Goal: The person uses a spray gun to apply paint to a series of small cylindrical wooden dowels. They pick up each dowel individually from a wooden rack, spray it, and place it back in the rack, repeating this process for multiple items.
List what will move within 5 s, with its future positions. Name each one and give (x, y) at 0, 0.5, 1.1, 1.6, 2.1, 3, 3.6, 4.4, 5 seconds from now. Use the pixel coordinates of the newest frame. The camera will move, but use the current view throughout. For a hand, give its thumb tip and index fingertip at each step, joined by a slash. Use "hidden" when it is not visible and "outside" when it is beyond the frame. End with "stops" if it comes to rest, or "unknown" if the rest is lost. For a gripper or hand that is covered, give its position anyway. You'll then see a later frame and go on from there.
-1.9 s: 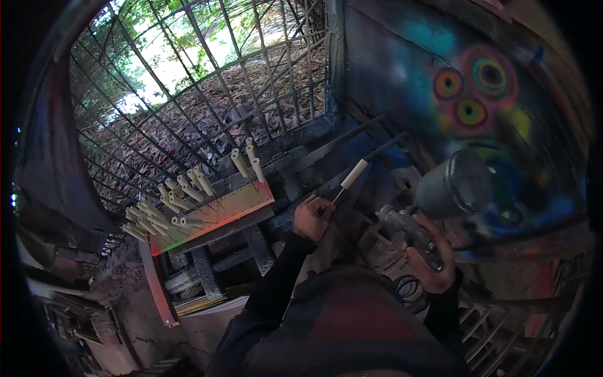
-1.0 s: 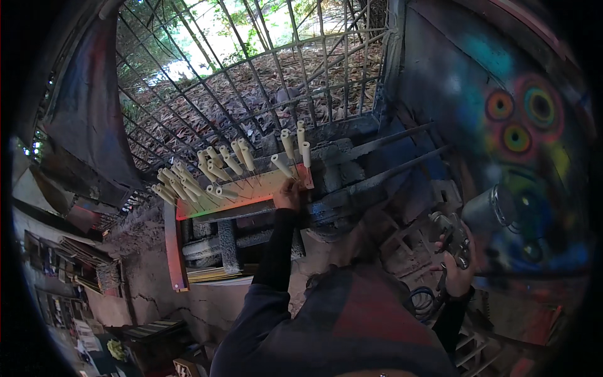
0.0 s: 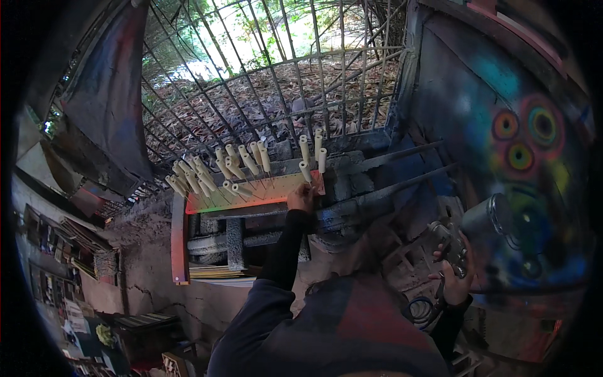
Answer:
metal spray gun with paint cup: (457, 236) (451, 241) (454, 243) (470, 233) (456, 245) (467, 237) (468, 239) (461, 244) (447, 244)
pale wooden dowel on wire: (265, 158) (265, 158) (278, 163) (404, 187) (415, 189) (417, 192) (418, 192) (412, 193) (282, 158)
left hand: (314, 188)/(310, 190) (277, 185)/(270, 182) (291, 189)/(291, 187) (378, 224)/(381, 220) (386, 223)/(388, 221) (384, 223)/(385, 221) (383, 221)/(385, 219) (381, 224)/(380, 221) (295, 183)/(294, 181)
right hand: (447, 264)/(459, 232) (442, 271)/(454, 239) (442, 271)/(454, 236) (453, 258)/(465, 230) (439, 269)/(450, 245) (449, 262)/(462, 237) (450, 263)/(465, 239) (448, 270)/(460, 241) (439, 272)/(452, 237)

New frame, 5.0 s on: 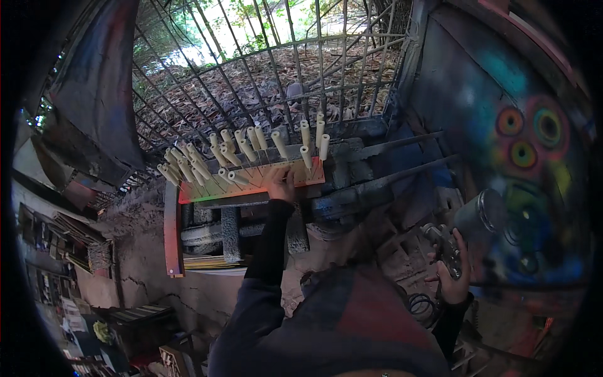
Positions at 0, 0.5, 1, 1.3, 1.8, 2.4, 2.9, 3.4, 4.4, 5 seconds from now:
metal spray gun with paint cup: (450, 238) (444, 241) (441, 238) (439, 236) (434, 232) (433, 236) (433, 238) (448, 237) (470, 234) (461, 235)
pale wooden dowel on wire: (280, 144) (284, 129) (290, 129) stops
pale wooden dowel on wire: (261, 138) (261, 138) (261, 138) (261, 138) (261, 138) (261, 138) (257, 138) (308, 154) (432, 186) (433, 185)
left hand: (293, 171)/(292, 168) (296, 154)/(296, 153) (301, 156)/(299, 157) (301, 158)/(298, 156) (285, 163)/(282, 161) (273, 165)/(265, 162) (276, 161)/(268, 159) (308, 194)/(309, 186) (386, 221)/(388, 217) (386, 222)/(388, 217)
right hand: (442, 265)/(456, 230) (434, 270)/(448, 235) (432, 266)/(445, 231) (432, 264)/(445, 229) (428, 262)/(440, 225) (427, 266)/(438, 231) (427, 267)/(438, 233) (440, 258)/(449, 230) (454, 258)/(470, 232) (446, 264)/(460, 237)

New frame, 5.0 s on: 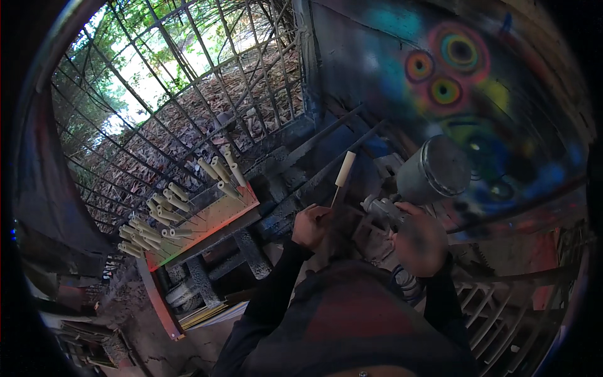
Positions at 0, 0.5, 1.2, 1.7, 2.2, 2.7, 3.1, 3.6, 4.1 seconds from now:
metal spray gun with paint cup: (399, 203) (405, 198) (406, 200) (413, 197) (407, 202) (412, 199) (412, 202) (409, 201) (406, 198)
pale wooden dowel on wire: (345, 169) (344, 168) (342, 167) (341, 167) (335, 172) (199, 199) (202, 187) (216, 184) (211, 182)
left hand: (329, 217)/(330, 211) (327, 217)/(328, 212) (327, 215)/(326, 210) (325, 215)/(322, 210) (323, 216)/(320, 212) (241, 216)/(238, 215) (234, 197)/(233, 196) (238, 197)/(237, 196) (214, 210)/(210, 214)
right hand: (397, 237)/(399, 205) (401, 232)/(407, 199) (401, 233)/(406, 201) (406, 227)/(413, 194) (405, 238)/(409, 201) (411, 227)/(416, 191) (409, 228)/(413, 195) (407, 228)/(411, 195) (404, 226)/(408, 194)

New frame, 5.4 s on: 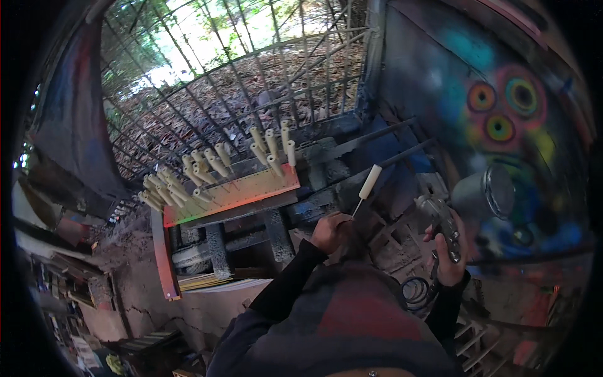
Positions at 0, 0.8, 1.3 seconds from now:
metal spray gun with paint cup: (449, 212) (450, 223) (439, 232)
pale wooden dowel on wire: (370, 182) (403, 180) (403, 179)
left hand: (346, 223)/(348, 219) (363, 216)/(366, 213) (363, 216)/(365, 212)
right hand: (439, 236)/(446, 209) (437, 250)/(448, 222) (429, 259)/(438, 230)

